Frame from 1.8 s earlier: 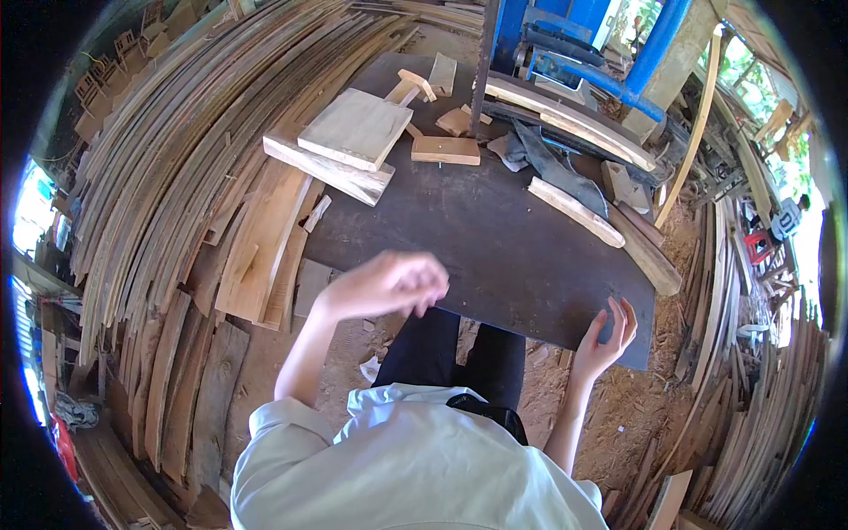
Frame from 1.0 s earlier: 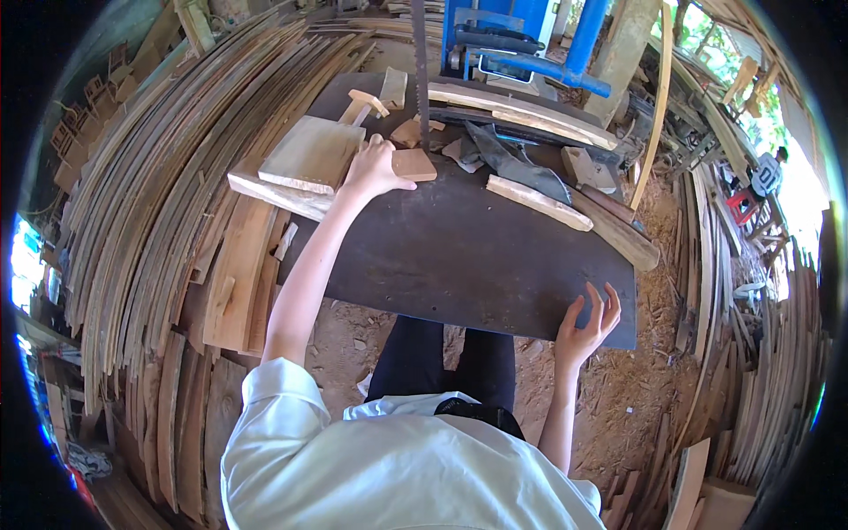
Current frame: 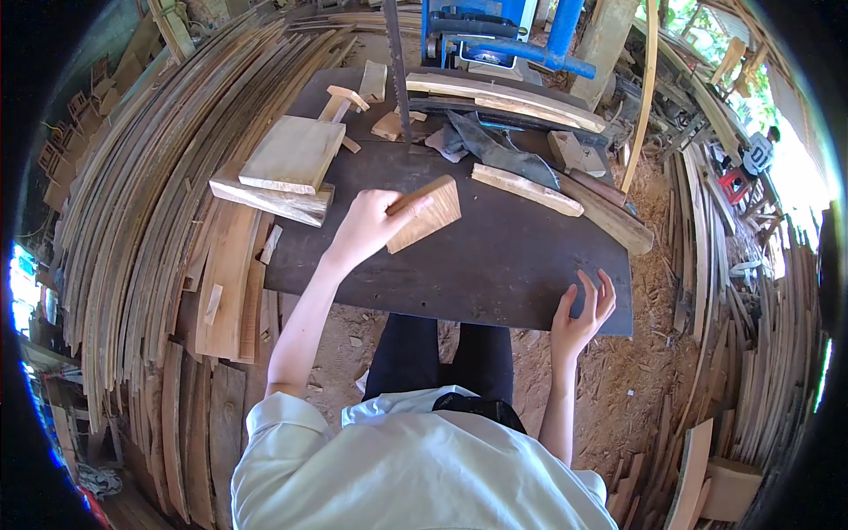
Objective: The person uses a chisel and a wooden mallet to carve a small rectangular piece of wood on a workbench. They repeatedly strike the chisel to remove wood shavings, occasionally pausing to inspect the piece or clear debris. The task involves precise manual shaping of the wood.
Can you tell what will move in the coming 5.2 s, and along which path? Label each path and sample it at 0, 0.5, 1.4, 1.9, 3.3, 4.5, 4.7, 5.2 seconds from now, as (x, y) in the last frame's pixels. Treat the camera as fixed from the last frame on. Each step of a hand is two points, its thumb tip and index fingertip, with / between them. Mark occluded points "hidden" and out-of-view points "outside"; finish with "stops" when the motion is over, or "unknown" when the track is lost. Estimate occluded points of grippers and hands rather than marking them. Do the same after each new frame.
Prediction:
rectangular brown wooden block: (424, 213) (401, 179) (371, 145) (375, 147) (368, 152) stops
small thin wood piece: (212, 303) (212, 303) (212, 303) (212, 303) (212, 303) (455, 260) (445, 265) (442, 263)
left hand: (425, 206)/(400, 224) (388, 171)/(378, 172) (356, 146)/(349, 137) (371, 153)/(361, 137) (205, 238)/(199, 243) (457, 266)/(449, 260) (447, 272)/(441, 264) (439, 267)/(440, 260)
right hand: (576, 290)/(582, 273) (575, 290)/(581, 275) (574, 289)/(581, 274) (575, 289)/(582, 274) (577, 286)/(578, 272) (566, 293)/(571, 279) (566, 293)/(571, 279) (615, 202)/(628, 186)

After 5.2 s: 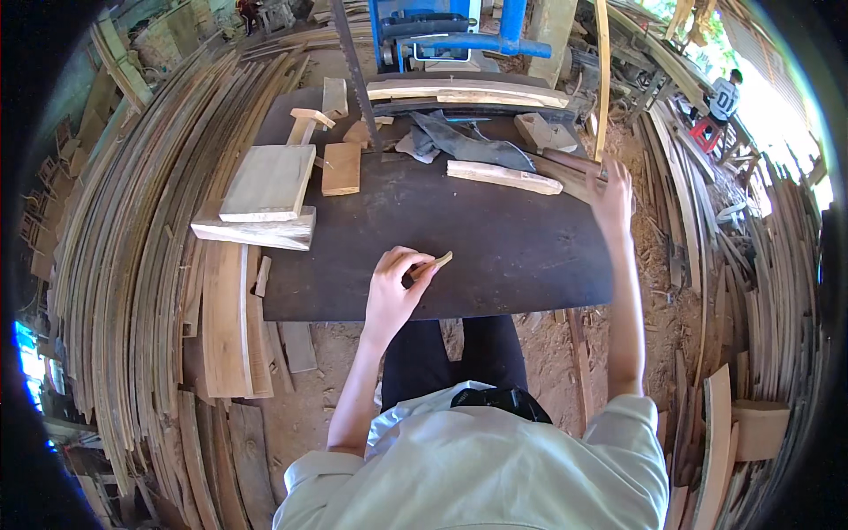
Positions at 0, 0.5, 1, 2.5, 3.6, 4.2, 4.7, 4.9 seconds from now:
small thin wood piece: (433, 264) (418, 249) (422, 259) (423, 261) (457, 264) (458, 264) (463, 260) (467, 264)
wide chisel with wooden handle: (559, 158) (561, 142) (601, 160) (517, 212) (541, 239) (518, 231) (521, 218) (518, 204)
left hand: (431, 268)/(430, 261) (419, 256)/(410, 239) (422, 258)/(425, 240) (425, 261)/(425, 242) (457, 263)/(459, 248) (457, 262)/(458, 251) (461, 260)/(461, 248) (464, 260)/(465, 250)
right hand: (590, 173)/(599, 154) (591, 145)/(591, 136) (662, 152)/(667, 134) (511, 160)/(523, 177) (602, 153)/(577, 192) (565, 129)/(567, 183) (553, 101)/(567, 163) (517, 97)/(527, 141)

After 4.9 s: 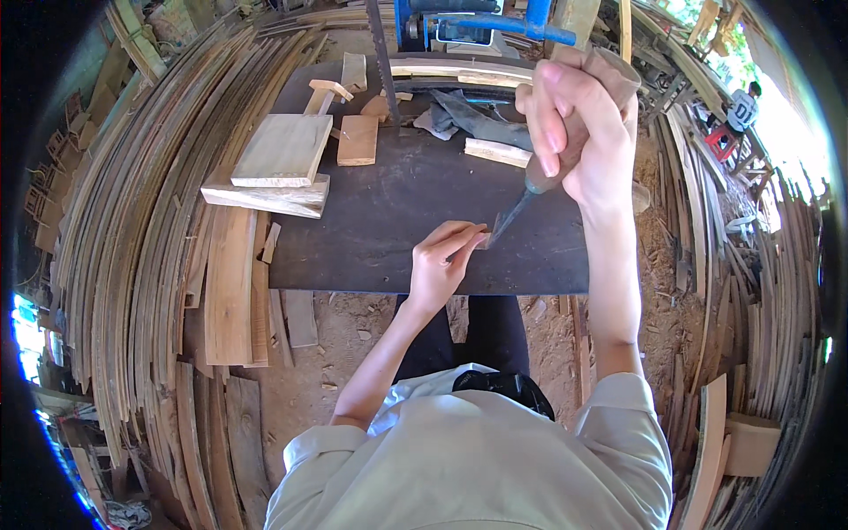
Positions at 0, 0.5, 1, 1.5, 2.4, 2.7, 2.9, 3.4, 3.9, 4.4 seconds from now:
small thin wood piece: (482, 240) (487, 238) (490, 236) (491, 233) (496, 233) (498, 235) (497, 240) (499, 238) (503, 232) (494, 233)
wide chisel with wooden handle: (547, 170) (559, 169) (561, 174) (557, 170) (558, 183) (563, 188) (549, 184) (551, 184) (572, 184) (549, 186)
left hand: (479, 237)/(481, 226) (479, 234)/(482, 224) (478, 233)/(487, 225) (477, 232)/(485, 223) (480, 233)/(488, 224) (483, 231)/(492, 223) (484, 233)/(493, 225) (486, 232)/(495, 222) stops
right hand: (552, 66)/(559, 110) (562, 64)/(568, 101) (571, 77)/(566, 108) (566, 73)/(572, 112) (567, 92)/(558, 122) (575, 98)/(559, 132) (549, 108)/(540, 136) (568, 104)/(555, 132) (602, 104)/(592, 131) (576, 118)/(572, 141)

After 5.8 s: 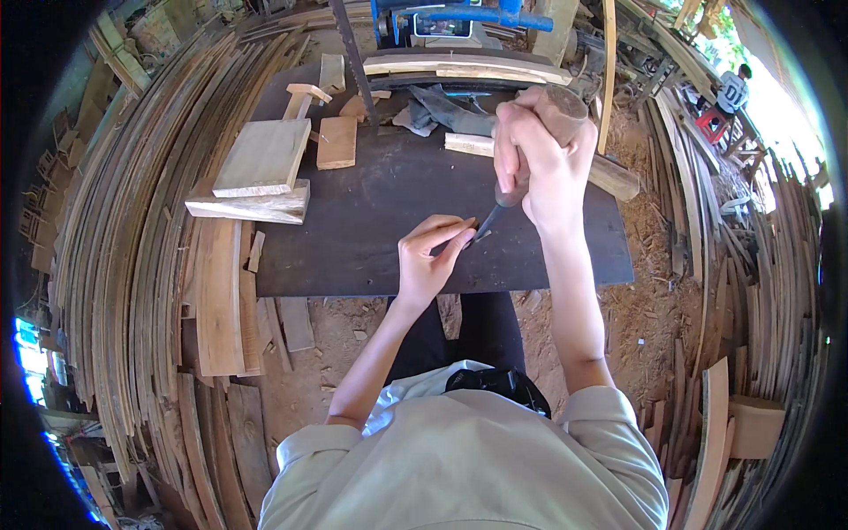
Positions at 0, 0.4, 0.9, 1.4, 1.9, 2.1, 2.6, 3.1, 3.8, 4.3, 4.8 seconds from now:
small thin wood piece: (468, 238) (470, 240) (470, 244) (464, 244) (475, 239) (469, 215) (469, 215) (469, 215) (448, 201) (471, 238) (464, 239)
wide chisel with wooden handle: (514, 183) (512, 187) (513, 189) (506, 184) (531, 197) (519, 186) (512, 186) (551, 194) (592, 278) (571, 278) (537, 245)
left hand: (470, 233)/(470, 221) (470, 235)/(472, 224) (467, 238)/(473, 224) (464, 236)/(471, 218) (461, 249)/(466, 223) (428, 220)/(423, 191) (410, 216)/(410, 195) (429, 217)/(428, 202) (433, 215)/(429, 182) (455, 241)/(454, 218) (453, 243)/(455, 233)
right hand: (505, 111)/(504, 131) (493, 116)/(497, 139) (477, 130)/(482, 154) (473, 144)/(478, 169) (480, 164)/(485, 183) (483, 157)/(482, 173) (484, 124)/(481, 148) (565, 138)/(558, 150) (631, 268)/(633, 284) (593, 281)/(603, 295) (545, 214)/(554, 230)

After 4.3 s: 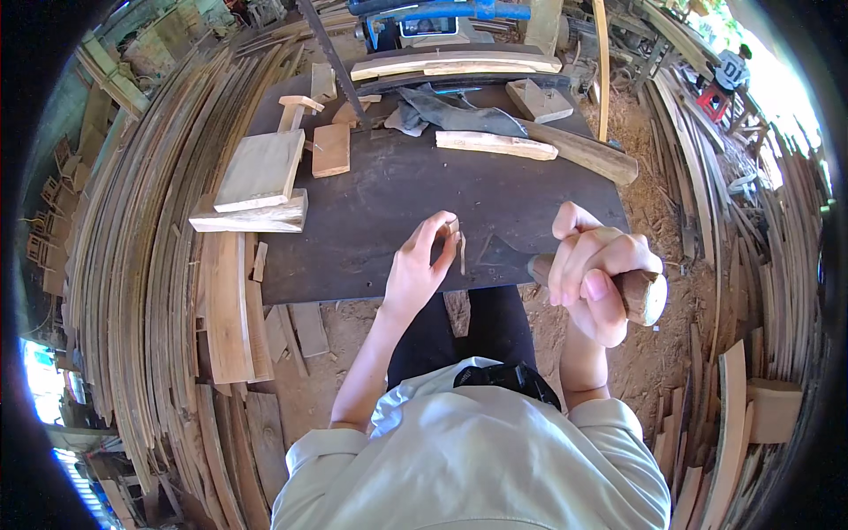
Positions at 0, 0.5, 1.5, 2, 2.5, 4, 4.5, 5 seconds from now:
small thin wood piece: (453, 236) (445, 238) (440, 241) (438, 244) (432, 242) (427, 233) stops
wide chisel with wooden handle: (556, 270) (518, 239) (487, 202) (480, 205) stops
left hand: (452, 239)/(448, 216) (449, 241)/(450, 231) (447, 241)/(448, 234) (448, 239)/(452, 232) (447, 237)/(449, 230) (436, 227)/(436, 216) stops
right hand: (579, 272)/(592, 287) (523, 205)/(535, 222) (485, 139)/(482, 150) (462, 155)/(473, 168) (481, 143)/(481, 162) (479, 145)/(486, 166) (447, 163)/(458, 174) (471, 163)/(482, 177)

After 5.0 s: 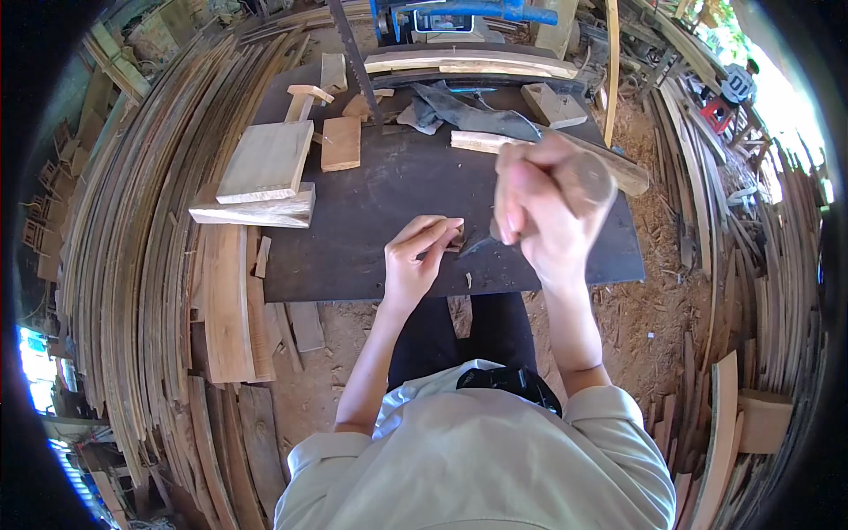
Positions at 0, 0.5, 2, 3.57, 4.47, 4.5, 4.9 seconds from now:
small thin wood piece: (454, 240) (460, 240) (466, 241) (486, 225) (494, 240) stops
wide chisel with wooden handle: (517, 219) (517, 217) (522, 211) (590, 295) (576, 244) (573, 242) (560, 226)
left hand: (452, 234)/(460, 219) (455, 234)/(462, 222) (457, 230)/(465, 217) (479, 221)/(485, 206) (493, 235)/(505, 222) stops
right hand: (512, 171)/(521, 187) (516, 163)/(523, 180) (522, 144)/(527, 166) (655, 284)/(649, 303) (622, 196)/(626, 230) (617, 187)/(623, 223) (582, 166)/(584, 193)

